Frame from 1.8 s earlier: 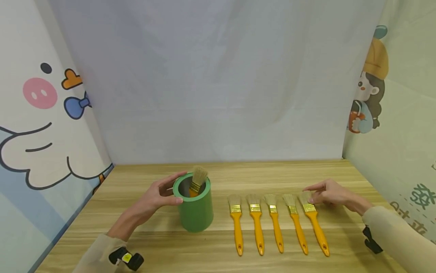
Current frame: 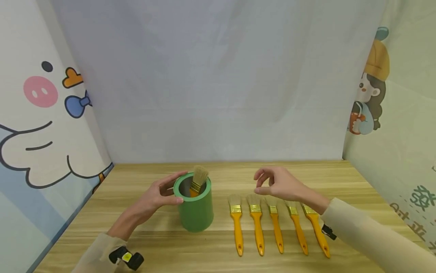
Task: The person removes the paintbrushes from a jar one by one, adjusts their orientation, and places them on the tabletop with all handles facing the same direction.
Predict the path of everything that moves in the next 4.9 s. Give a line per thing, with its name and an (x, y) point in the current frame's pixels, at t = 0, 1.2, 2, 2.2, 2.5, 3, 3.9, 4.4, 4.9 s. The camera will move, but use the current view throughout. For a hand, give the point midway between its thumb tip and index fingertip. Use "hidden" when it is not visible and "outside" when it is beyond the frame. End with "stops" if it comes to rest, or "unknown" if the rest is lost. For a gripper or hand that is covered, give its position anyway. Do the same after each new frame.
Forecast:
paintbrush with yellow handle: (194, 190) (194, 191) (194, 191) (192, 191) (191, 191) (190, 192) (194, 190) (195, 179) (197, 172)
right hand: (250, 183) (198, 174) (194, 170) (190, 173) (189, 173) (186, 175) (188, 170) (191, 156) (193, 147)

